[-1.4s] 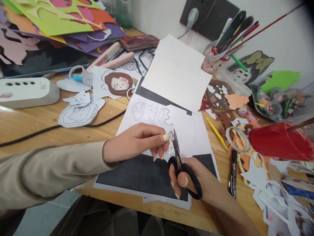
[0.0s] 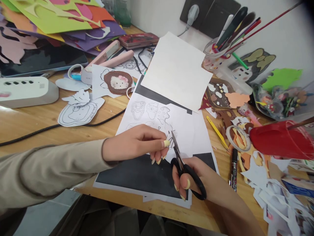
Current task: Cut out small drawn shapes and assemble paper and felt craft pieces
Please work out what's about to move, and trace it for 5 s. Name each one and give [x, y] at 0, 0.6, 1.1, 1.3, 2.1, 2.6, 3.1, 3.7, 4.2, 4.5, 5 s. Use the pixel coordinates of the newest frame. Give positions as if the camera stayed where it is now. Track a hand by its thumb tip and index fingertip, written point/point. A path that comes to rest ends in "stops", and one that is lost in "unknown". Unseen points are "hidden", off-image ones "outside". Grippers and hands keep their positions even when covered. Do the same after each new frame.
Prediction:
small line-drawn paper cutout: [170, 142] [170, 144] [170, 145] [170, 145] [170, 136] [169, 139] [169, 139] [170, 134] stops
left hand: [170, 143]/[164, 159] [169, 145]/[164, 160] [169, 147]/[163, 163] [169, 147]/[164, 162] [174, 141]/[170, 155] [171, 144]/[167, 160] [172, 142]/[168, 157] [173, 138]/[170, 151] [171, 134]/[167, 149] stops
right hand: [171, 178]/[176, 190] [171, 181]/[178, 190] [172, 181]/[176, 188] [171, 180]/[177, 187] [171, 170]/[167, 182] [176, 177]/[169, 183] [170, 172]/[176, 185] [170, 170]/[171, 181] [174, 172]/[168, 182] [170, 169]/[169, 183] [169, 172]/[175, 185]

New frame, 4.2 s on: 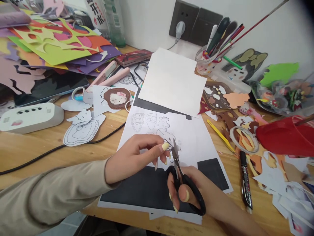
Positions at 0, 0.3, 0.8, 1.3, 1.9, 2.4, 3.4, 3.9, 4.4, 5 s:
small line-drawn paper cutout: [168, 143] [168, 144] [168, 144] [168, 143] [169, 144] [169, 147] [170, 152] [170, 154] [170, 155] [171, 157]
left hand: [169, 146]/[167, 162] [167, 146]/[167, 162] [168, 146]/[166, 161] [166, 145]/[165, 159] [166, 146]/[165, 159] [167, 148]/[164, 161] [169, 150]/[165, 164] [169, 150]/[165, 166] [169, 153]/[165, 169] [170, 154]/[165, 168]
right hand: [175, 187]/[172, 197] [171, 184]/[173, 198] [170, 187]/[179, 200] [171, 192]/[184, 202] [172, 195]/[180, 200] [172, 191]/[180, 200] stops

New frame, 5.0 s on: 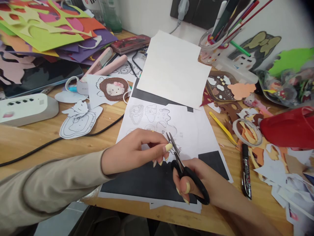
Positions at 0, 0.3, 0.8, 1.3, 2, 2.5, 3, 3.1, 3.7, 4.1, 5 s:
black-handled scissors: [182, 168] [181, 167] [180, 167] [181, 166] [183, 165] [183, 166] [186, 162] [195, 154] [247, 132] [242, 135] [241, 129]
small line-drawn paper cutout: [171, 149] [171, 149] [172, 149] [171, 149] [170, 144] [170, 146] [170, 148] [168, 143] hidden hidden hidden
left hand: [170, 147]/[165, 161] [171, 147]/[166, 161] [170, 148]/[167, 163] [171, 148]/[169, 162] [169, 142]/[166, 153] [170, 142]/[166, 154] [170, 143]/[166, 155] [168, 139]/[163, 150] [159, 130]/[160, 124] [166, 145]/[177, 138] [174, 169]/[185, 144]
right hand: [174, 184]/[180, 191] [172, 183]/[177, 191] [170, 181]/[174, 191] [171, 178]/[177, 190] [173, 176]/[176, 187] [172, 181]/[177, 189] [178, 172]/[181, 185] [189, 164]/[187, 178] [242, 135]/[212, 152] [234, 137]/[209, 155] [228, 134]/[225, 136]

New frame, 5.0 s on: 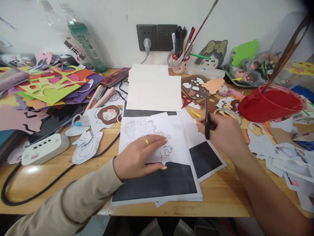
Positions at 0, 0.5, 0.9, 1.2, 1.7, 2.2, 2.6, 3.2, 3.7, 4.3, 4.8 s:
black-handled scissors: [207, 118] [208, 117] [201, 120] [198, 123] [195, 125] [220, 115] [186, 137] [196, 132] [207, 119] [199, 123] [201, 124]
white paper scrap with small doodles: [171, 140] [171, 140] [171, 140] [171, 140] [173, 140] [173, 151] [168, 158] [167, 151] [165, 144] [163, 141] [166, 147]
left hand: [163, 164]/[168, 141] [165, 168]/[170, 150] [166, 167]/[170, 145] [169, 168]/[169, 143] [161, 158]/[170, 147] [155, 153]/[166, 162] [158, 152]/[163, 156] [154, 142]/[155, 137] [147, 134]/[150, 131] [144, 132]/[147, 128] [152, 138]/[154, 136]
right hand: [199, 125]/[199, 126] [206, 121]/[206, 123] [197, 126]/[197, 126] [193, 128]/[195, 130] [189, 130]/[191, 132] [193, 124]/[190, 118] [174, 154]/[173, 152] [178, 149]/[179, 148] [188, 128]/[186, 124] [185, 132]/[184, 127] [182, 134]/[184, 136]

